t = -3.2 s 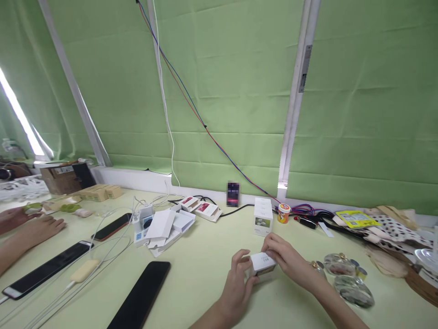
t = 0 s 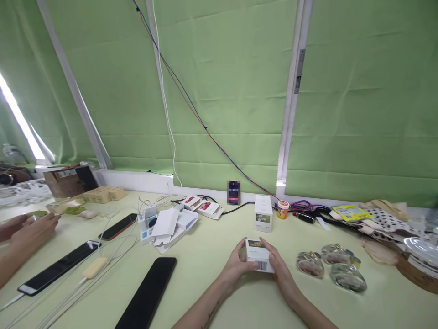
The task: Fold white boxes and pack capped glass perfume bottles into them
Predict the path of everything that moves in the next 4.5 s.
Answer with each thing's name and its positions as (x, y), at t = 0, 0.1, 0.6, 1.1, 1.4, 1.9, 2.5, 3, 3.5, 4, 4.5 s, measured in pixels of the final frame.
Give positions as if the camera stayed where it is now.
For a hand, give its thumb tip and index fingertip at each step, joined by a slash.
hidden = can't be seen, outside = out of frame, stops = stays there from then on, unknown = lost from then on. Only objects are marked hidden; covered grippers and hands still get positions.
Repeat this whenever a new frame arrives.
white box with dark floral picture: (259, 255) (259, 255) (254, 260) (251, 260) (253, 259) (258, 263) (264, 265) (263, 229) (262, 227) stops
white box with pink floral picture: (209, 208) (209, 208) (209, 208) (209, 208) (209, 208) (209, 208) (209, 208) (209, 208) (209, 208) (207, 208) (233, 235)
left hand: (257, 265)/(248, 237) (256, 260)/(248, 238) (245, 274)/(248, 233) (246, 255)/(246, 236) (248, 253)/(244, 235) (253, 258)/(249, 238) (257, 260)/(253, 240) (257, 236)/(253, 221) unknown
right hand: (271, 253)/(262, 239) (271, 253)/(260, 242) (260, 283)/(272, 237) (256, 280)/(266, 239) (266, 258)/(266, 236) (273, 248)/(269, 244) (279, 246)/(273, 243) (268, 234)/(269, 227) (271, 235)/(276, 224) (262, 281)/(258, 270) (272, 262)/(269, 254)

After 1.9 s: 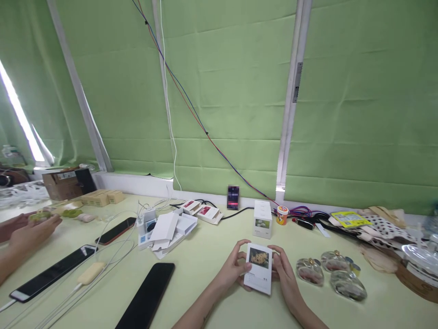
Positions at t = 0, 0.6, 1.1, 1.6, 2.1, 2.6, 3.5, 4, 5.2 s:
white box with dark floral picture: (259, 268) (265, 269) (263, 235) (263, 233) stops
white box with pink floral picture: (209, 213) (209, 213) (209, 213) (209, 213) (208, 213) (234, 241) (259, 249) (255, 269) (257, 281)
left hand: (254, 264)/(249, 243) (258, 266)/(253, 245) (257, 242)/(253, 226) unknown
right hand: (274, 254)/(269, 249) (279, 252)/(273, 249) (269, 240)/(269, 232) (271, 240)/(277, 230) (263, 288)/(258, 277) (273, 269)/(270, 260) (275, 268)/(277, 257) (272, 274)/(266, 263) (266, 271)/(261, 269)

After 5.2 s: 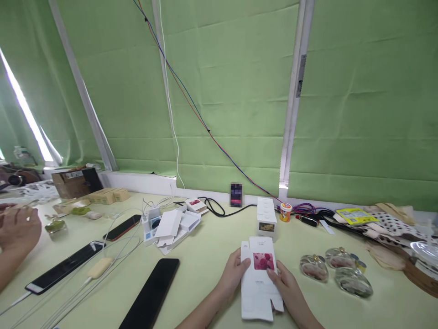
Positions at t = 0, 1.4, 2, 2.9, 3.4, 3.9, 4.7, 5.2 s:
white box with pink floral picture: (260, 277) (257, 253) (256, 255) (261, 254) (258, 251) (258, 248) stops
left hand: (253, 257)/(256, 251) (248, 248)/(243, 232) (250, 289)/(257, 247) (261, 280)/(255, 238) (257, 274)/(252, 235) (258, 277)/(252, 236) (259, 280)/(254, 239) (264, 279)/(256, 239)
right hand: (269, 266)/(264, 265) (271, 274)/(269, 248) (275, 268)/(269, 252) (279, 266)/(274, 249) (280, 273)/(271, 247) (276, 268)/(272, 245) (277, 265)/(272, 247) (278, 264)/(273, 250)

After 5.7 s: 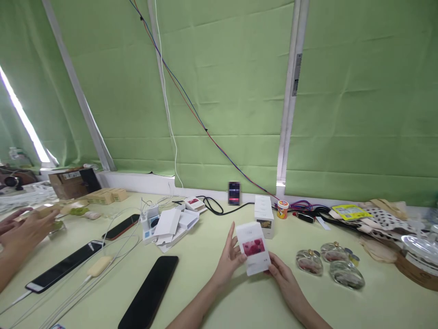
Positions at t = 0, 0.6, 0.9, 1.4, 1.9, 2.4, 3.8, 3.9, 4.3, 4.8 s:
white box with pink floral picture: (254, 249) (258, 263) (261, 269) (256, 272) (256, 272) (254, 276) (259, 280) (259, 280) (260, 276) (262, 271)
left hand: (246, 255)/(236, 226) (256, 276)/(252, 252) (260, 282)/(245, 256) (237, 244)/(243, 253) (245, 245)/(241, 254) (251, 261)/(242, 269) (253, 255)/(239, 268) (252, 257)/(240, 268) (258, 273)/(250, 255) (256, 264)/(257, 258)
right hand: (269, 262)/(261, 252) (286, 258)/(272, 243) (287, 256)/(274, 258) (273, 264)/(271, 259) (272, 268)/(271, 276) (274, 267)/(265, 268) (279, 288)/(263, 279) (275, 282)/(263, 278) (273, 277)/(263, 274) (273, 267)/(272, 243)

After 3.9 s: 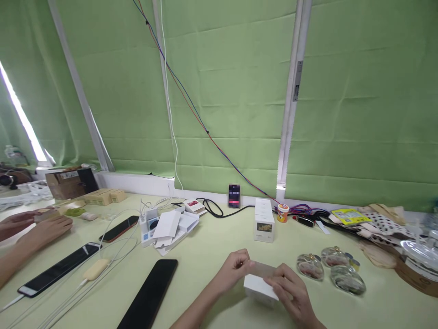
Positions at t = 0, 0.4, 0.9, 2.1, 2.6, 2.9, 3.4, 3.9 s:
white box with pink floral picture: (261, 285) (261, 280) (263, 275) (263, 273) (249, 258) stops
round glass perfume bottle: (311, 267) (311, 267) (311, 267) (311, 267) (306, 265) (303, 273) (290, 289) (290, 292)
left hand: (254, 261)/(241, 272) (259, 278)/(252, 259) (258, 268)/(258, 262) (257, 270)/(255, 257) (238, 254)/(231, 234) (273, 319)/(277, 296) (286, 300)/(286, 272) (294, 305)/(287, 285)
right hand: (277, 287)/(265, 282) (275, 281)/(265, 278) (275, 271)/(273, 247) (275, 272)/(270, 256) (301, 255)/(304, 235) (306, 270)/(297, 242) (319, 255)/(310, 247) (307, 271)/(294, 256)

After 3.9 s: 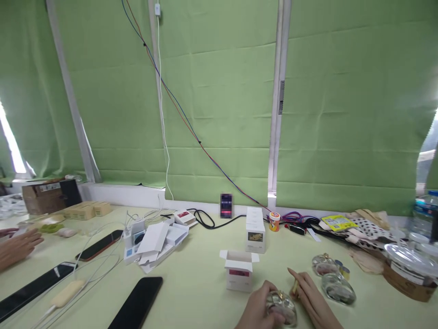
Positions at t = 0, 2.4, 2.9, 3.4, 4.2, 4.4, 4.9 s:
round glass perfume bottle: (282, 308) (298, 285) stops
small gold bottle cap: (295, 289) (297, 275) stops
white cardboard box insert: (153, 238) (275, 312) (278, 314) (283, 302) (268, 300) (268, 301) (277, 299)
left hand: (286, 323)/(278, 300) (268, 314)/(277, 291) (264, 314)/(279, 328) (253, 289)/(261, 289) (236, 262)/(234, 273) (235, 264)/(237, 272) (238, 288)/(252, 278)
right hand: (298, 284)/(286, 268) (271, 327)/(279, 282) outside/(284, 276) (302, 317)/(293, 285) (303, 292)/(295, 294) (304, 290)/(297, 295) (304, 288)/(294, 290)

